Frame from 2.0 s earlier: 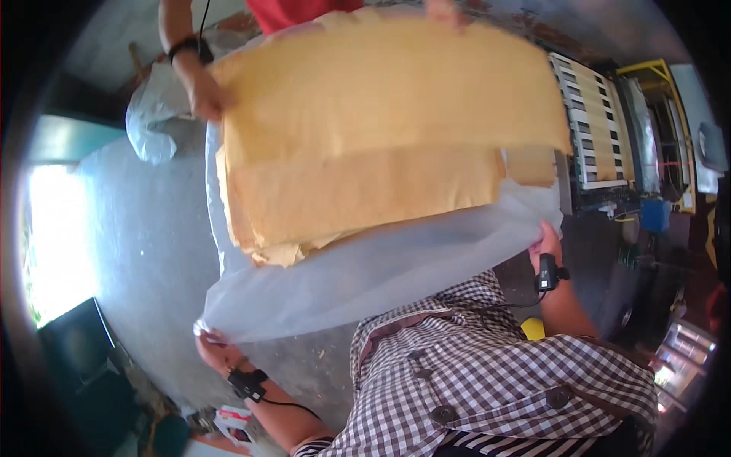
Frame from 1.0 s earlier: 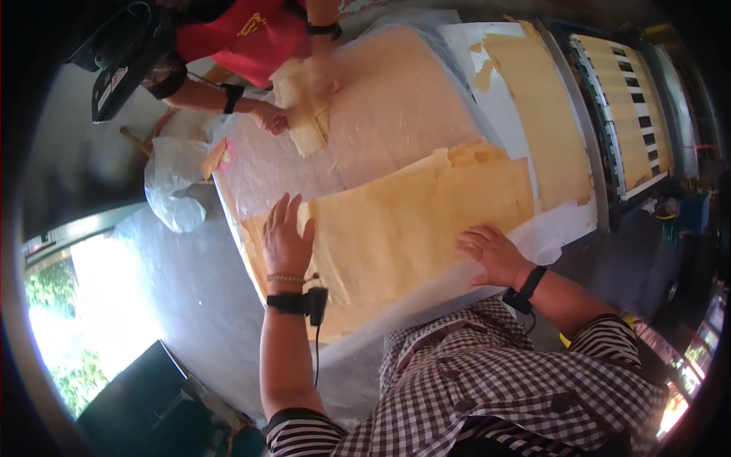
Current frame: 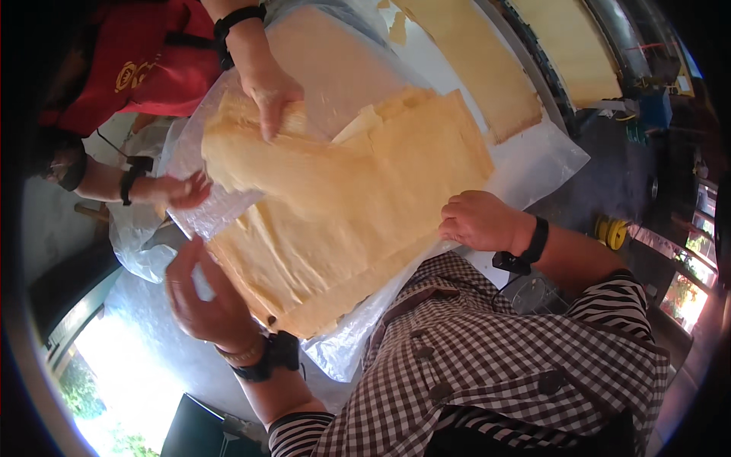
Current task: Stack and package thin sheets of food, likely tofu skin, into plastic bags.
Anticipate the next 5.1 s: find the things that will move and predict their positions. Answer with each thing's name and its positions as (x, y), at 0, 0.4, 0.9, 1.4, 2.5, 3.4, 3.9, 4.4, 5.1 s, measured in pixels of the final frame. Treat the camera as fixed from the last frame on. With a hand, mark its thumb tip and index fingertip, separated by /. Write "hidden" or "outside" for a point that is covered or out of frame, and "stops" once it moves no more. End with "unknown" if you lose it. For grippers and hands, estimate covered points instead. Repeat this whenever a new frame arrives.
translucent plastic wrapping sheet: (331, 86) (282, 136) (267, 126) (265, 118) (294, 166) (344, 161) (352, 173) (253, 153) (332, 224)
left hand: (206, 253)/(196, 239) (358, 236)/(341, 210) (227, 186)/(221, 181) (211, 212)/(207, 207) (363, 283)/(361, 248) (248, 171)/(257, 160) (261, 150)/(265, 141) (133, 349)/(122, 349) (383, 271)/(343, 236)
right hand: (451, 241)/(453, 236) (441, 236)/(441, 232) (434, 232)/(412, 222) (424, 228)/(410, 224) (411, 268)/(390, 249) (570, 51)/(564, 40) (626, 150)/(628, 132) outside (442, 85)/(435, 60)

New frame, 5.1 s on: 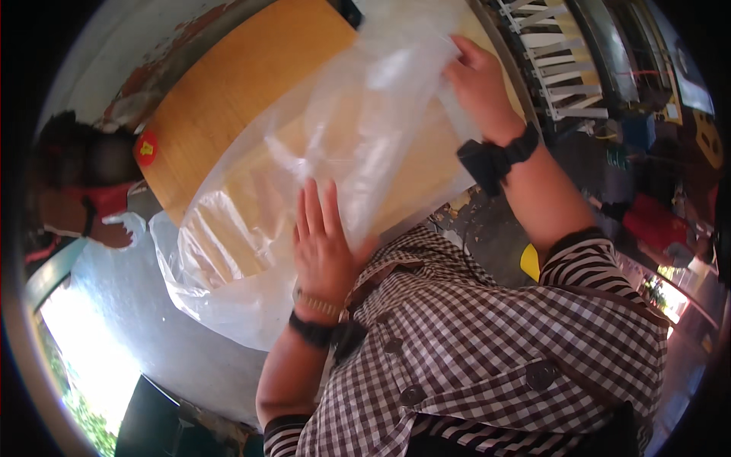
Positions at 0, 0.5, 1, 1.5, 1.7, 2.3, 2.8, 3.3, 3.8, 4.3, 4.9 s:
translucent plastic wrapping sheet: (320, 171) (296, 70) (291, 187) (304, 211) (290, 195) (260, 200) (281, 217) (269, 204) (317, 182) (347, 168) (343, 172)
left hand: (360, 229)/(330, 181) (246, 170)/(225, 118) (355, 239)/(367, 232) (243, 349)/(236, 346) (287, 319)/(259, 298) (177, 288)/(179, 283) (318, 313)/(281, 276) (264, 256)/(257, 252) (296, 282)/(290, 262) (276, 259)/(273, 246) (317, 272)/(289, 243)
right hand: (439, 64)/(435, 45) (361, 168)/(348, 155) (354, 207)/(356, 198) (373, 135)/(381, 140) (329, 142)/(342, 143) (323, 168)/(321, 159) (346, 198)/(349, 196) (326, 216)/(298, 181) (352, 260)/(359, 242) (315, 256)/(304, 216) (320, 265)/(316, 253)

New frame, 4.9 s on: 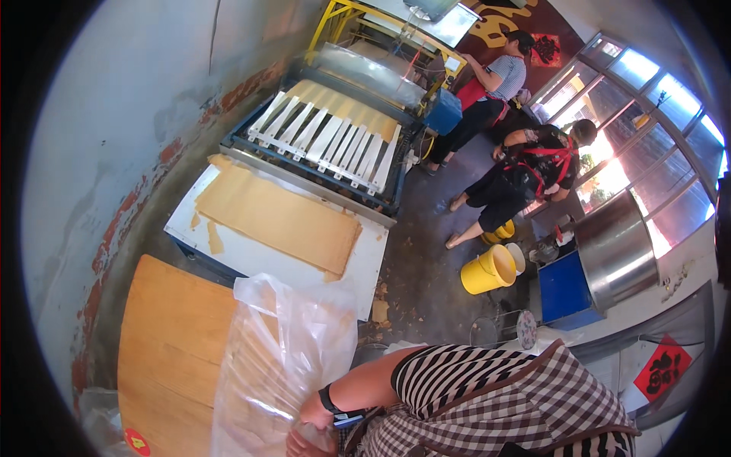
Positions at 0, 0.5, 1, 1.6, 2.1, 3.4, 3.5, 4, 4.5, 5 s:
translucent plastic wrapping sheet: (283, 371) (285, 374) (393, 403) (484, 433) (548, 433) (576, 390) (580, 390) (588, 396) (584, 393) (583, 387)
stack of thin yellow food sheets: (278, 388) (280, 393) (373, 406) (443, 431) (513, 434) (552, 392) (556, 393) (567, 398) (564, 395) (565, 389)
metal and glass door: (657, 394) (657, 394) (657, 394) (657, 394) (657, 394) (657, 394) (625, 377) (620, 378) (619, 378) (615, 373)
left hand: (326, 437)/(293, 435) (321, 440)/(309, 436) outside outside outside (577, 397)/(574, 391) (581, 397)/(578, 391) (589, 393)/(588, 387) (588, 387)/(587, 382) (594, 382)/(592, 376)
right hand: (326, 433)/(317, 428) (325, 423)/(321, 418) outside outside outside (621, 390)/(622, 389) (618, 410)/(621, 414) (605, 417)/(603, 423) (612, 414)/(609, 415) (613, 404)/(611, 404)

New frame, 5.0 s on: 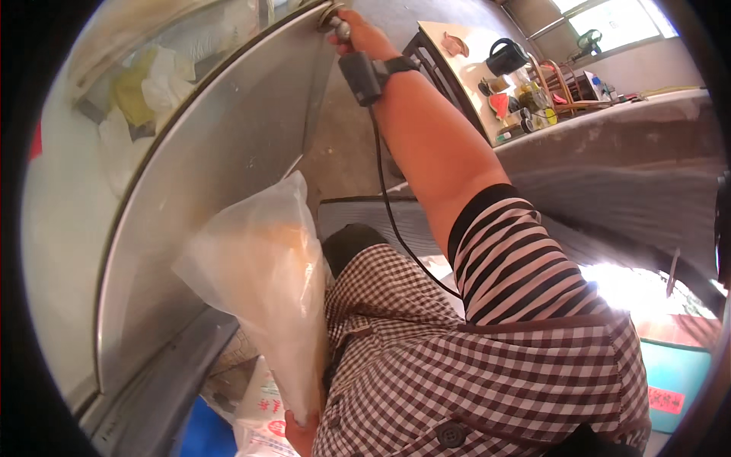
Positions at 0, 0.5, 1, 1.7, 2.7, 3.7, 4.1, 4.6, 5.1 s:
translucent plastic wrapping sheet: (268, 280) (286, 204) (318, 26) outside outside outside hidden hidden hidden
stack of thin yellow food sheets: (280, 291) (292, 238) (294, 77) outside outside outside hidden hidden hidden
metal and glass door: (154, 154) outside hidden hidden hidden hidden hidden hidden hidden
left hand: (314, 414)/(296, 415) (282, 323)/(261, 325) (302, 112)/(275, 114) outside outside outside unknown
right hand: (345, 19)/(335, 27) outside/(240, 17) (324, 90)/(295, 84) outside outside outside unknown

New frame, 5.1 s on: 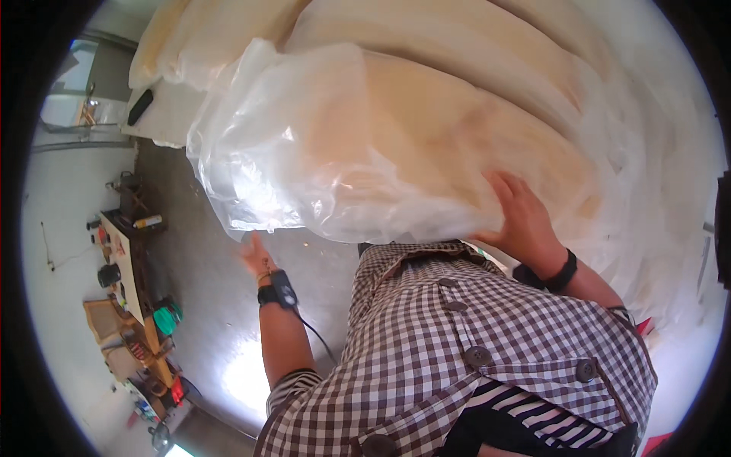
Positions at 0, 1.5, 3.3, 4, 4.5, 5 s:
translucent plastic wrapping sheet: (383, 154) (287, 111) (471, 72) (542, 137) (461, 125) (471, 123)
left hand: (264, 226)/(261, 231) (212, 113)/(221, 111) outside (524, 268)/(563, 246) (505, 64)/(511, 45) (588, 194)/(587, 191)

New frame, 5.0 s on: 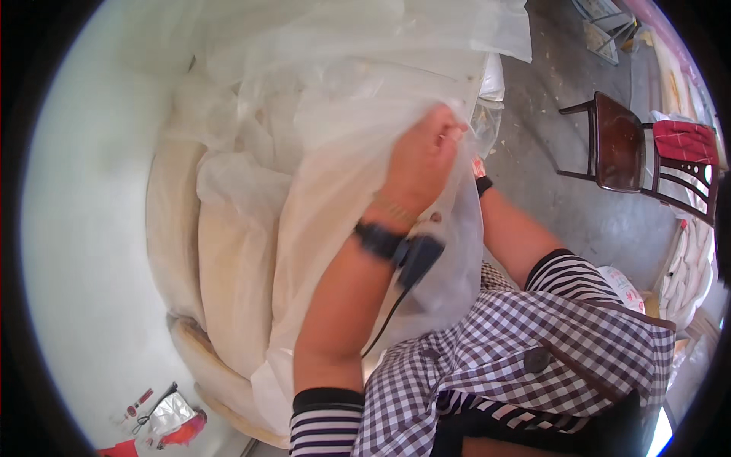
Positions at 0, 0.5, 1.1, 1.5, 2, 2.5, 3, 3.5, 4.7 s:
translucent plastic wrapping sheet: (365, 228) (356, 231) (375, 227) (385, 199) (376, 229) (367, 252) (359, 280) (355, 279) (319, 284)
left hand: (446, 140)/(443, 131) (293, 150)/(289, 153) (327, 128)/(328, 148) (321, 137)/(311, 152) (389, 162)/(392, 146) (382, 163)/(371, 157) (370, 202)/(355, 203) (323, 233)/(313, 196) (365, 324)/(344, 332)
right hand: (432, 148)/(420, 141) (346, 100)/(359, 72) (343, 87)/(357, 87) (428, 28)/(426, 10) (464, 180)/(470, 192) (435, 186)/(424, 203) (388, 197)/(377, 202) (372, 193)/(367, 209) (371, 181)/(341, 180)

